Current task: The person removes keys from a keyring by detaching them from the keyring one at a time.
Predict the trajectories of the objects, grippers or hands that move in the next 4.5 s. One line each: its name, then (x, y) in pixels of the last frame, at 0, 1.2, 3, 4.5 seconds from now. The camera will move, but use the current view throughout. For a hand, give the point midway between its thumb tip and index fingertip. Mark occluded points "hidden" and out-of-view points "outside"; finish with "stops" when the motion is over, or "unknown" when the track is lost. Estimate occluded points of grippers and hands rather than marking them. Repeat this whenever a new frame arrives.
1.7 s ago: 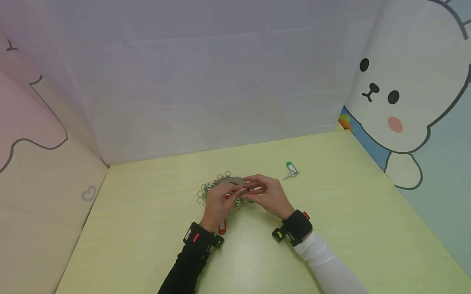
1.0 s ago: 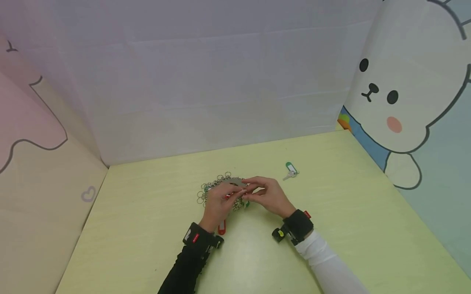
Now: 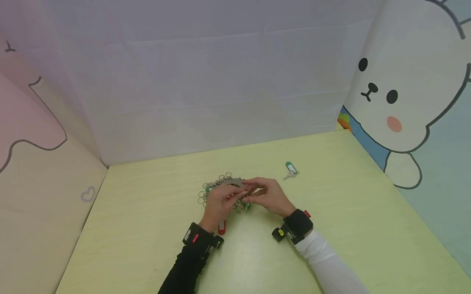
key with green tag: (248, 205) (262, 193) (310, 173) (310, 173)
key with red tag: hidden (254, 188) (251, 191) (265, 195)
right hand: (243, 191) (259, 183) (253, 191) (262, 200)

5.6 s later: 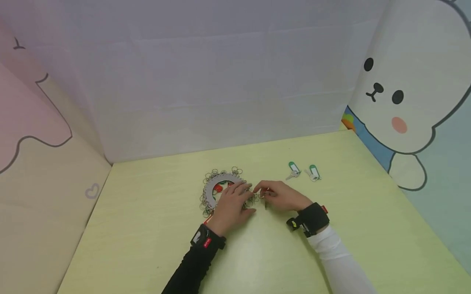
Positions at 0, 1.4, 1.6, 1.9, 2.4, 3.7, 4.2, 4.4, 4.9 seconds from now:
key with red tag: (263, 195) (252, 188) (253, 188) (255, 188) (259, 188) (250, 191) stops
left hand: (253, 202) (246, 192) (246, 192) (247, 192) (245, 196) stops
right hand: (258, 195) (249, 189) (249, 189) (250, 190) (250, 189) (249, 184) stops

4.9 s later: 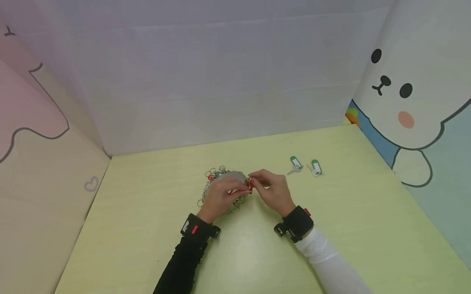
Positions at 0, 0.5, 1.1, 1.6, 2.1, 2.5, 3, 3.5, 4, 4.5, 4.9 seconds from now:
key with red tag: (250, 187) (251, 187) (250, 186) (250, 187) (247, 189) (246, 186) (250, 188) (246, 193) (243, 194) (243, 192) (245, 187)
left hand: (248, 192) (248, 191) (246, 191) (246, 190) (245, 188) (244, 186) (243, 185) (241, 182) stops
right hand: (249, 178) (249, 177) (251, 180) (250, 179) (250, 180) (249, 182) (250, 182) (247, 185) (245, 191) (243, 187) (247, 181)

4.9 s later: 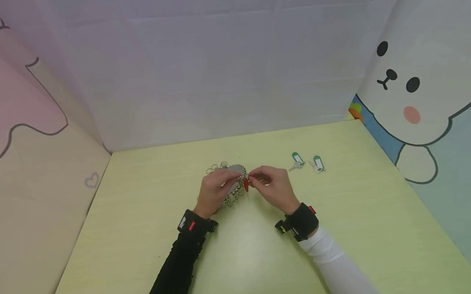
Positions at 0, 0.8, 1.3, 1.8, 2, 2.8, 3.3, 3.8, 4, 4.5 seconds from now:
left hand: (239, 178) (239, 178) (239, 178) (241, 181) (241, 181) (240, 181) (241, 179) (243, 176) (246, 183) (245, 187)
right hand: (248, 178) (246, 184) (244, 186) (247, 188) (247, 188) (248, 186) (248, 184) (250, 180) (250, 180) (247, 182)

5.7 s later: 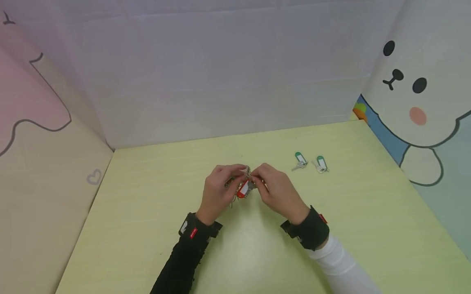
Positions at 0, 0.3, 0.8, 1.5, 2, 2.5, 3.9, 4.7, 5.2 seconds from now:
metal key organizer disc with rings: (237, 182) (237, 182) (237, 181) (238, 184) (238, 185) (239, 184) (236, 184) (234, 183) (227, 182)
key with red tag: (244, 189) (243, 189) (240, 189) (244, 188) (245, 190) (244, 193) (255, 202) (290, 168) (306, 167)
right hand: (250, 180) (250, 180) (246, 181) (248, 181) (246, 180) (246, 183) (249, 190) (292, 162) (313, 163)

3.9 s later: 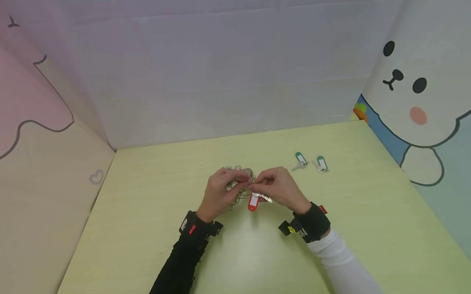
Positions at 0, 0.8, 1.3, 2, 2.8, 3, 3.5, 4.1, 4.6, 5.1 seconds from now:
metal key organizer disc with rings: (235, 184) (234, 182) (227, 182) (222, 180) (225, 180) (226, 179) (226, 180) (222, 182) stops
key with red tag: (255, 201) (290, 168) (306, 167) (308, 167) stops
second key with red tag: hidden hidden hidden hidden hidden (252, 191) (263, 186) (265, 186) (267, 183) (262, 191)
left hand: (248, 181) (243, 177) (241, 176) (240, 180) (238, 193) (239, 188) (236, 194) (236, 196) (241, 191) (246, 195)
right hand: (249, 189) (292, 162) (313, 163) (314, 160) (279, 170) (252, 192) (264, 196) (261, 187) (265, 184) (257, 193)

